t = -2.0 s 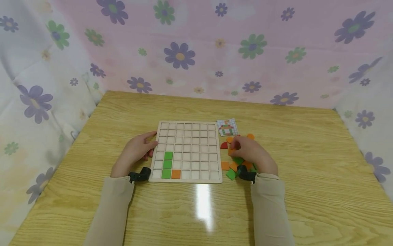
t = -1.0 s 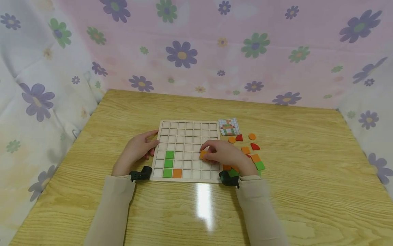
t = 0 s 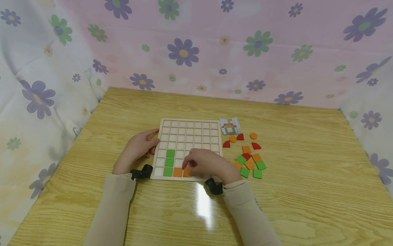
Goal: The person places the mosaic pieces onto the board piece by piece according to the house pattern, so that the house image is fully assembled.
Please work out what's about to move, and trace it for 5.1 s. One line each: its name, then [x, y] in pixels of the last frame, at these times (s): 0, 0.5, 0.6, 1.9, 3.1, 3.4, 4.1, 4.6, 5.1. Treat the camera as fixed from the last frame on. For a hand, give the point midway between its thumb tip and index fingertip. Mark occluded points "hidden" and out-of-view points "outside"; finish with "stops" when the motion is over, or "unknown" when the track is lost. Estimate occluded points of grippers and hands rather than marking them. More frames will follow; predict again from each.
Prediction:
green square tile: [241, 160] [241, 160] [241, 160] hidden [242, 160] [238, 156] [208, 164] [198, 170] [197, 173]
right hand: [189, 173] [188, 172] [188, 171] [237, 155] [246, 160] [241, 155] [212, 164] [203, 169] [201, 172]

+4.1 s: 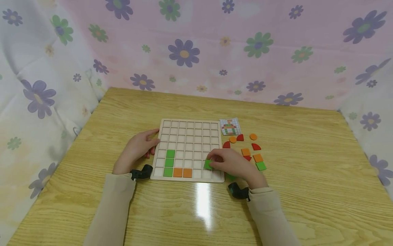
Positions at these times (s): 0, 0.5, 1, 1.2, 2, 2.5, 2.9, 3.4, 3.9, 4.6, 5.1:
green square tile: [208, 165] [198, 170] [197, 173] stops
green square tile: [261, 166] [261, 166] [261, 166] [261, 166] [261, 166] [261, 166] [261, 166] [261, 165] [259, 164] [249, 153] [225, 155]
right hand: [212, 164] [203, 169] [202, 172] [201, 170] [227, 157] [250, 155] [264, 161] [265, 167] [262, 166] [252, 153] [229, 155]

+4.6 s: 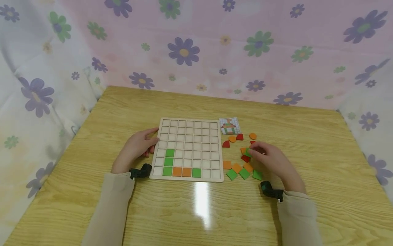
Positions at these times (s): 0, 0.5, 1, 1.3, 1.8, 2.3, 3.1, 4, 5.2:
green square tile: [249, 152] [225, 155] [209, 157] [202, 157] [198, 161] [197, 164] stops
right hand: [252, 152] [228, 154] [212, 156] [206, 156] [202, 159] [201, 163] [205, 164] [226, 163] [260, 174]

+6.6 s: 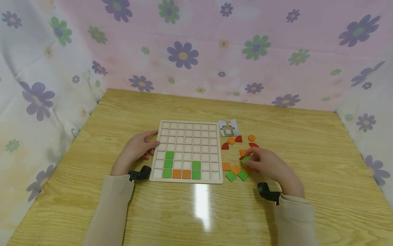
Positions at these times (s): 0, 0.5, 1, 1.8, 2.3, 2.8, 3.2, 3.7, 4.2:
green square tile: [246, 161] [222, 158] [208, 157] [202, 155] [199, 155] [197, 156] stops
right hand: [248, 161] [224, 158] [213, 158] [206, 155] [203, 156] [201, 158] [201, 158] [203, 157] [209, 158]

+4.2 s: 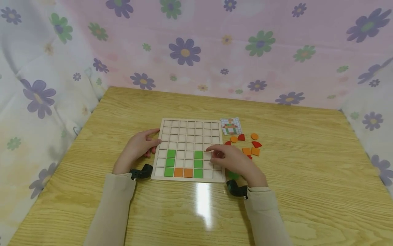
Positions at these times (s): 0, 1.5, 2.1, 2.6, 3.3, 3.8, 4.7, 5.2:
right hand: [211, 157] [253, 147] [258, 152] [257, 153] stops

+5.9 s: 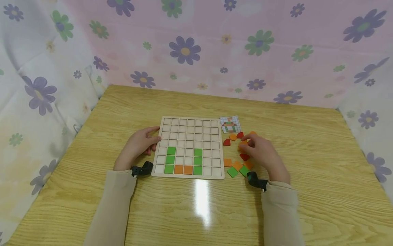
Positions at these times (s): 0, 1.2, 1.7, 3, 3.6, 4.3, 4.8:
orange square tile: [244, 143] [197, 145] [187, 143] [174, 143] stops
right hand: [245, 145] [200, 145] [191, 143] [176, 144] [175, 142] [175, 142] [198, 146]

